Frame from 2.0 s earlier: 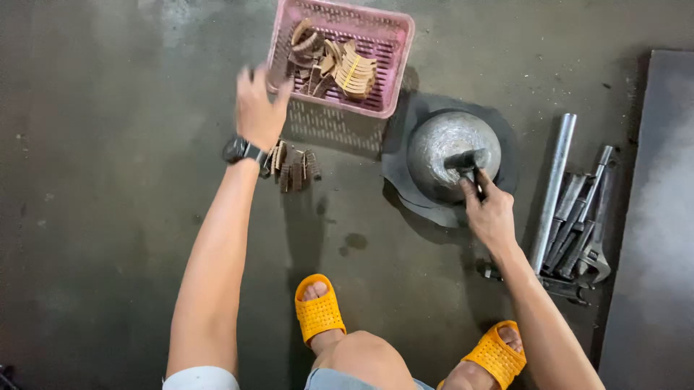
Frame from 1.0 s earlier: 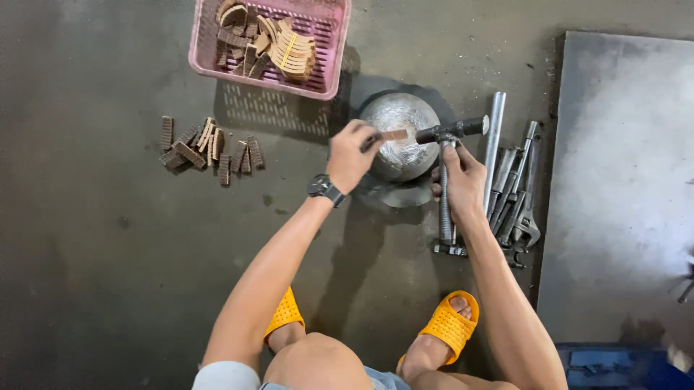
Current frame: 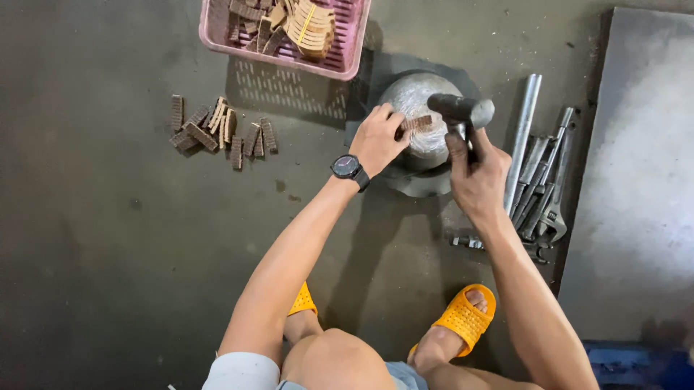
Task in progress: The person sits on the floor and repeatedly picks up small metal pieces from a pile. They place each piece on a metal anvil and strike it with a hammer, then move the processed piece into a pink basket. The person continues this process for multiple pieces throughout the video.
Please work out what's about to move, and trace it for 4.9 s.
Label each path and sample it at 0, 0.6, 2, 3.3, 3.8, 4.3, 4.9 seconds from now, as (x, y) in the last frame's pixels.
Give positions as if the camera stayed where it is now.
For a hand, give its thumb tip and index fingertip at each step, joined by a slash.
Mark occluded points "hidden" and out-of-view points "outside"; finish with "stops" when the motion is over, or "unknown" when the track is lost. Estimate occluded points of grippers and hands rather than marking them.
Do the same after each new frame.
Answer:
metal hammer: (460, 116) (439, 127) (434, 130) (437, 141) (436, 140) (459, 125) (483, 124)
left hand: (407, 134)/(401, 125) (406, 137)/(397, 127) (404, 142)/(402, 127) (214, 128)/(206, 124) (223, 138)/(212, 125) (290, 121)/(280, 115) (418, 131)/(409, 105)
right hand: (450, 136)/(458, 120) (436, 147)/(446, 120) (435, 151)/(444, 126) (434, 159)/(442, 138) (432, 157)/(440, 141) (458, 140)/(449, 146) (478, 139)/(479, 123)

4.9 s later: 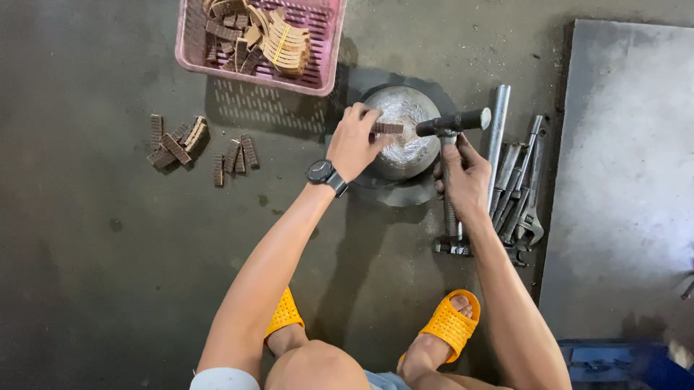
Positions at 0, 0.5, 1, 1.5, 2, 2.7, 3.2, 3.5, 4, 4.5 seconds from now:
metal hammer: (450, 130) (441, 132) (427, 132) (403, 135) (403, 127) (398, 137) (431, 133) (417, 137) stops
small ribbed brown metal piece: (387, 128) (235, 130) (384, 133) (383, 137) (381, 136) (378, 141) (382, 148) (381, 141) (388, 137) (372, 124)
left hand: (389, 139)/(379, 114) (236, 144)/(226, 134) (379, 145)/(373, 131) (382, 144)/(376, 132) (375, 145)/(370, 136) (374, 150)/(370, 136) (376, 145)/(380, 136) (374, 152)/(370, 136) (382, 146)/(376, 134) (368, 132)/(362, 124)
right hand: (446, 145)/(447, 129) (440, 147)/(438, 133) (422, 153)/(436, 132) (403, 156)/(409, 131) (408, 151)/(414, 124) (401, 159)/(406, 127) (427, 152)/(438, 131) (414, 158)/(428, 135) (413, 153)/(422, 126) (414, 156)/(429, 137)

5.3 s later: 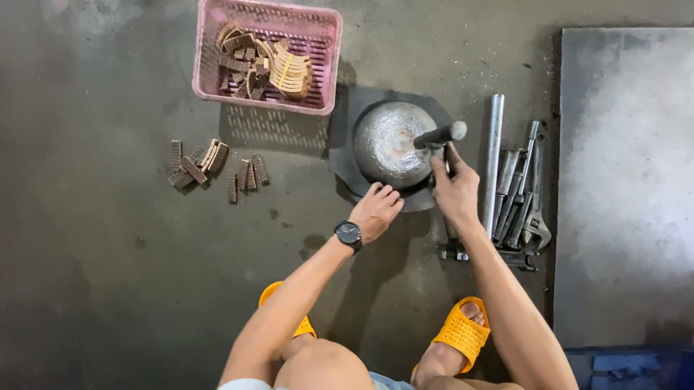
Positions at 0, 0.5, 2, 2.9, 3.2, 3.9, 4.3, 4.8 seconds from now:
metal hammer: (438, 141) (458, 130) (430, 141) (438, 149) (451, 149) (414, 134) (411, 132) (422, 135)
round metal anvil: (396, 144) (371, 155) (396, 140) stops
dark rubber mat: (406, 202) (367, 213) (384, 198) stops
small ribbed brown metal piece: (243, 174) (243, 174) (243, 174) (368, 146) (395, 138) (384, 140) stops
left hand: (393, 212)/(398, 205) (324, 211)/(334, 199) (310, 207)/(308, 184) (369, 148)/(372, 143) (389, 141)/(384, 129) (382, 151)/(377, 139) stops
right hand: (435, 158)/(447, 141) (429, 152)/(446, 152) (425, 157)/(438, 138) (433, 166)/(447, 151) (445, 169)/(452, 164) (418, 157)/(419, 132) (413, 155)/(416, 131) (417, 154)/(421, 140)

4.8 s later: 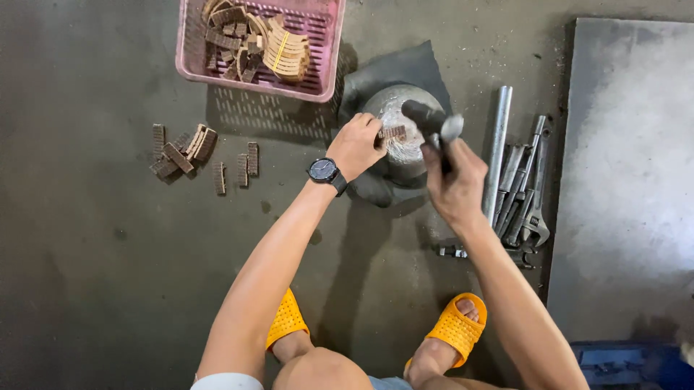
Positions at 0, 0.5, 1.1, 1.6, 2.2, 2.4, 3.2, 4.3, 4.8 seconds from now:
metal hammer: (433, 126) (443, 126) (433, 128) (413, 132) (419, 132) (417, 143) (415, 139) (431, 115) (433, 120)
small ribbed brown metal piece: (391, 133) (404, 128) (398, 131) (392, 133) (382, 128) (352, 109) hidden hidden hidden
small ribbed brown metal piece: (243, 170) (243, 170) (243, 170) (243, 170) (243, 170) (243, 170) (227, 167) (397, 123) (393, 125)
left hand: (383, 143)/(379, 131) (389, 147)/(410, 131) (390, 139)/(388, 125) (387, 140)/(383, 126) (379, 133)/(371, 122) (342, 115)/(333, 107) (239, 167)/(222, 159) (388, 134)/(384, 122) (386, 136)/(382, 123)
right hand: (427, 146)/(432, 131) (439, 147)/(457, 124) (427, 149)/(437, 128) (419, 156)/(422, 125) (417, 152)/(428, 128) (416, 163)/(428, 146) (413, 161)/(429, 140) (428, 142)/(438, 119) (426, 138)/(431, 115)

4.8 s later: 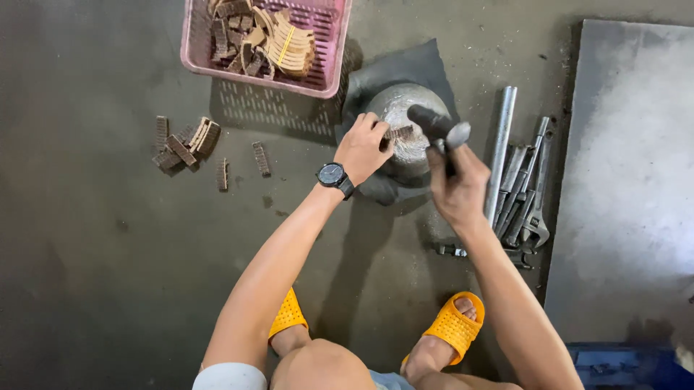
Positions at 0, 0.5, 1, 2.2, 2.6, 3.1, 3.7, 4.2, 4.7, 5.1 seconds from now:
metal hammer: (438, 130) (414, 134) (444, 132) (427, 137) (428, 146) (430, 145) (437, 136) (426, 129) (434, 125) (433, 137)
small ribbed brown metal piece: (398, 133) (392, 137) (398, 139) (381, 123) hidden hidden hidden hidden hidden hidden
small ribbed brown metal piece: hidden hidden hidden hidden hidden (184, 134) (358, 116) (392, 138) stops
left hand: (390, 143)/(386, 131) (385, 146)/(381, 134) (384, 144)/(389, 137) (379, 132)/(373, 119) (159, 30)/(112, 7) (198, 142)/(190, 135) (355, 132)/(354, 117) (390, 148)/(386, 136) stops
right hand: (431, 148)/(436, 126) (420, 161)/(426, 131) (440, 152)/(456, 132) (424, 158)/(437, 136) (426, 166)/(440, 148) (426, 166)/(439, 145) (434, 157)/(432, 152) (423, 155)/(438, 131) (428, 153)/(438, 124) (425, 155)/(434, 134)

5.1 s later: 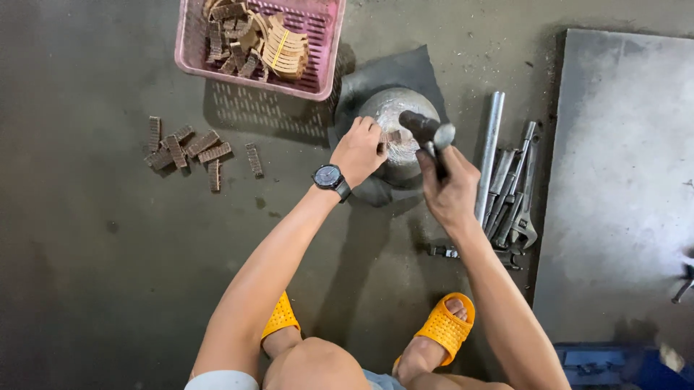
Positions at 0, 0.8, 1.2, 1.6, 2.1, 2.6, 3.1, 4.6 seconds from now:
metal hammer: (426, 134) (433, 141) (427, 131) (427, 132) (410, 133) (419, 142) (411, 144) (425, 141)
small ribbed brown metal piece: (390, 138) (394, 136) (395, 136) (389, 134) (388, 139) (243, 54) hidden hidden
small ribbed brown metal piece: hidden hidden hidden hidden hidden hidden (198, 141) (352, 166)
left hand: (382, 146)/(377, 134) (387, 148)/(386, 133) (392, 143)/(386, 133) (388, 140)/(383, 129) (387, 145)/(383, 135) (278, 47)/(251, 20) (209, 150)/(199, 140) (333, 167)/(339, 158)
right hand: (418, 153)/(428, 132) (430, 163)/(446, 145) (420, 155)/(434, 128) (425, 156)/(437, 129) (413, 157)/(420, 130) (415, 161)/(430, 142) (408, 164)/(422, 144) (421, 161)/(437, 145)

